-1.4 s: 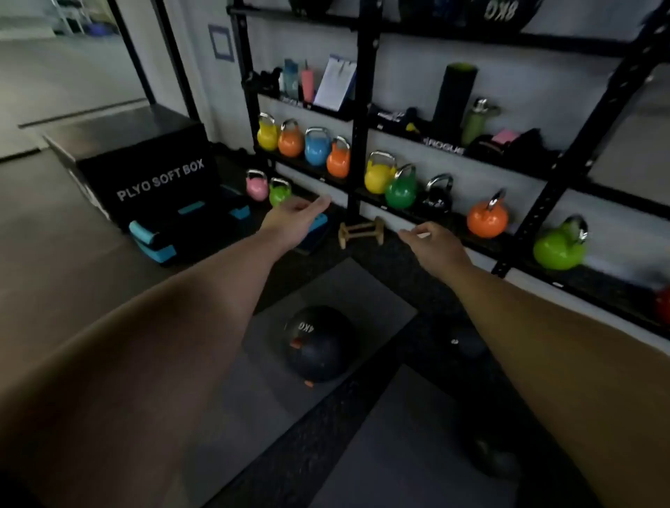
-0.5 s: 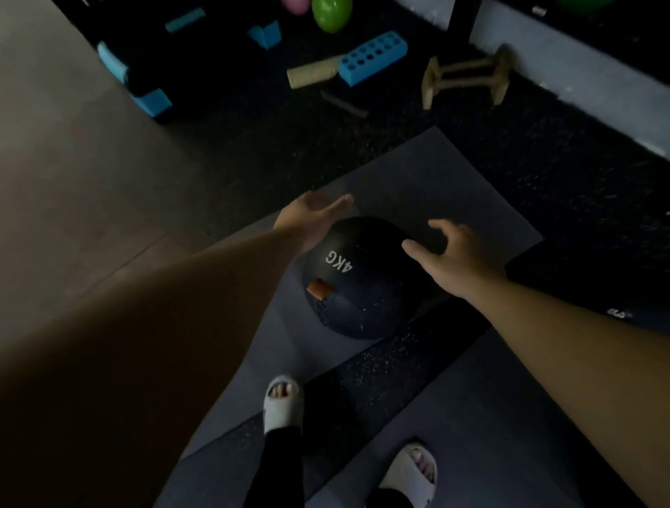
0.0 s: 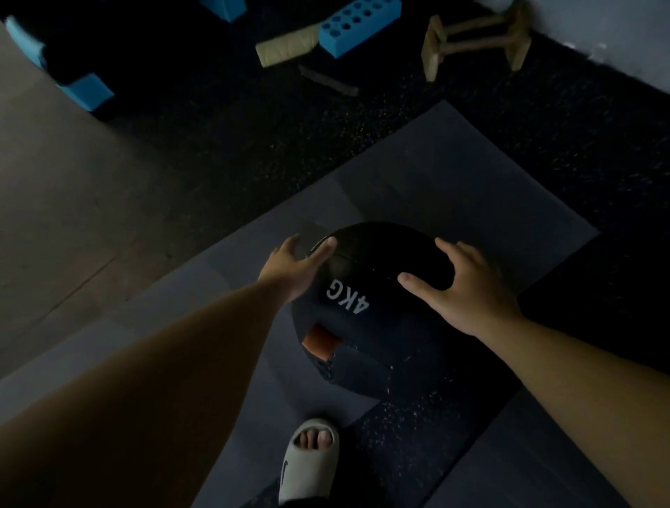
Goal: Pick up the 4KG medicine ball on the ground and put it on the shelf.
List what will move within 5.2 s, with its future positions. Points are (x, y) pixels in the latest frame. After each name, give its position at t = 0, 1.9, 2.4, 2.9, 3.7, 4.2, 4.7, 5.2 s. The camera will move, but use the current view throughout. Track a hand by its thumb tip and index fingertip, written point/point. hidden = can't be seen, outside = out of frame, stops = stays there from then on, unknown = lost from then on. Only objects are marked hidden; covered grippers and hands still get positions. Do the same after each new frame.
black 4KG medicine ball with orange tab: (379, 311) (386, 256) hidden hidden hidden hidden hidden hidden
left hand: (343, 232)/(303, 234) (291, 186)/(315, 212) unknown
right hand: (403, 275)/(436, 239) (423, 177)/(440, 152) unknown

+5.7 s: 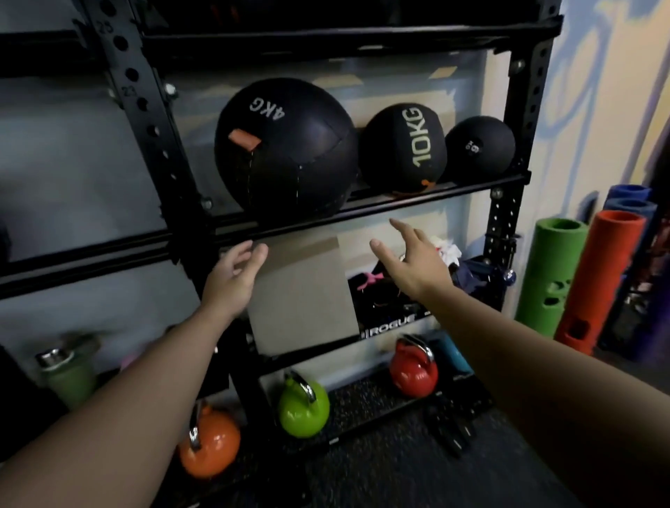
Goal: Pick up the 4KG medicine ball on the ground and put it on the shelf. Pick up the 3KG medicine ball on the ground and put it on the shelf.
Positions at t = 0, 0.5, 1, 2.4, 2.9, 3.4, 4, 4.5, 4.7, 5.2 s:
small black 3KG medicine ball: hidden outside outside outside outside outside outside (216, 443) (121, 403) outside
left hand: (265, 246)/(257, 243) (225, 351)/(234, 313) outside outside outside outside outside (182, 407)/(212, 411) (63, 363)/(123, 365) outside
right hand: (373, 241)/(392, 220) (332, 339)/(374, 307) outside outside outside outside outside/(308, 505) (177, 465)/(222, 374) (38, 441)/(124, 312) outside

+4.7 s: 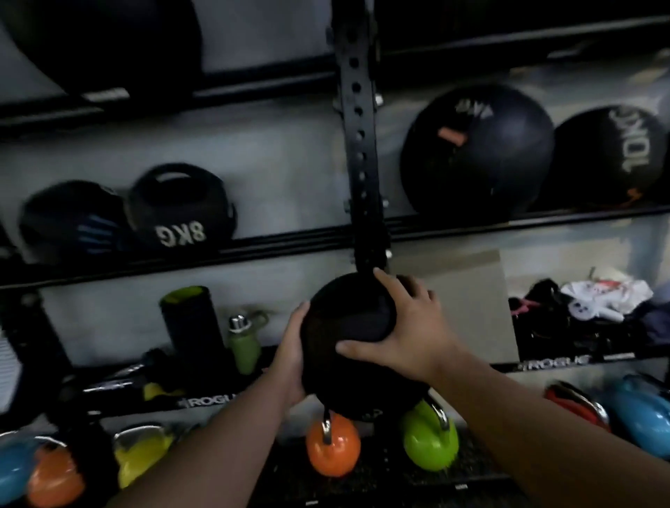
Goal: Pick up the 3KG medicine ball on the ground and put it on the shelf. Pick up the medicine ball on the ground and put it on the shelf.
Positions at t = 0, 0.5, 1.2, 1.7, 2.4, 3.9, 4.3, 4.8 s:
small black 3KG medicine ball: (364, 346) (236, 172) (299, 196) (299, 205) stops
left hand: (310, 306)/(345, 320) (172, 128)/(226, 154) (268, 169)/(284, 182) (267, 181)/(276, 185) (197, 149)/(229, 163) unknown
right hand: (340, 348)/(375, 267) (179, 158)/(240, 65) (279, 186)/(288, 149) (284, 186)/(291, 171) (253, 176)/(298, 146) unknown

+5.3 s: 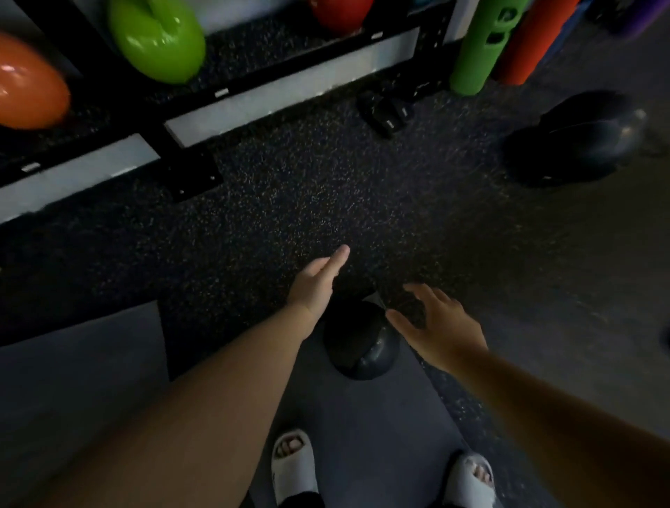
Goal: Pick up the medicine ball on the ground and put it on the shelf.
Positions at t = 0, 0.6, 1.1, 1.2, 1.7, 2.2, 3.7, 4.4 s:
small plain black medicine ball: (361, 339) (360, 341) (361, 343) (363, 340) (332, 251) hidden hidden hidden
left hand: (345, 247)/(342, 257) (340, 296)/(335, 304) (338, 308)/(348, 323) (342, 307)/(351, 321) (302, 207)/(314, 224) unknown
right hand: (386, 308)/(405, 281) (349, 315)/(370, 294) (342, 320)/(364, 296) (345, 318)/(365, 295) (316, 226)/(340, 183) unknown

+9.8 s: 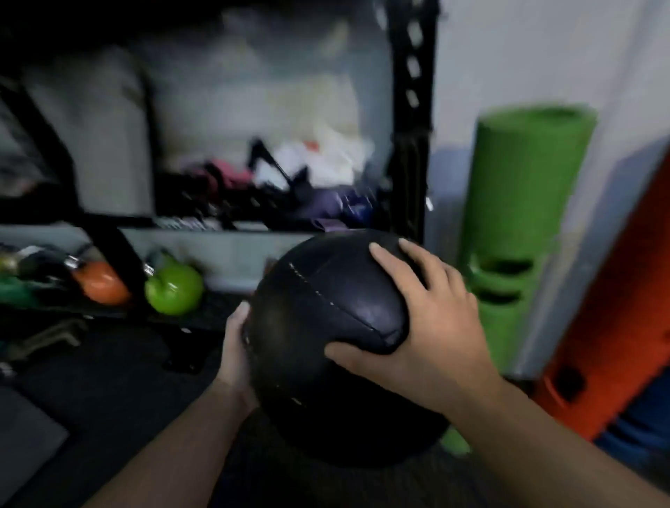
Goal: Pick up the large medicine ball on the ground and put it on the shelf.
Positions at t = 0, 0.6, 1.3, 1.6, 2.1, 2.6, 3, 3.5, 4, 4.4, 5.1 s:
large black medicine ball with purple tab: (351, 348) hidden outside outside outside outside outside outside outside outside outside

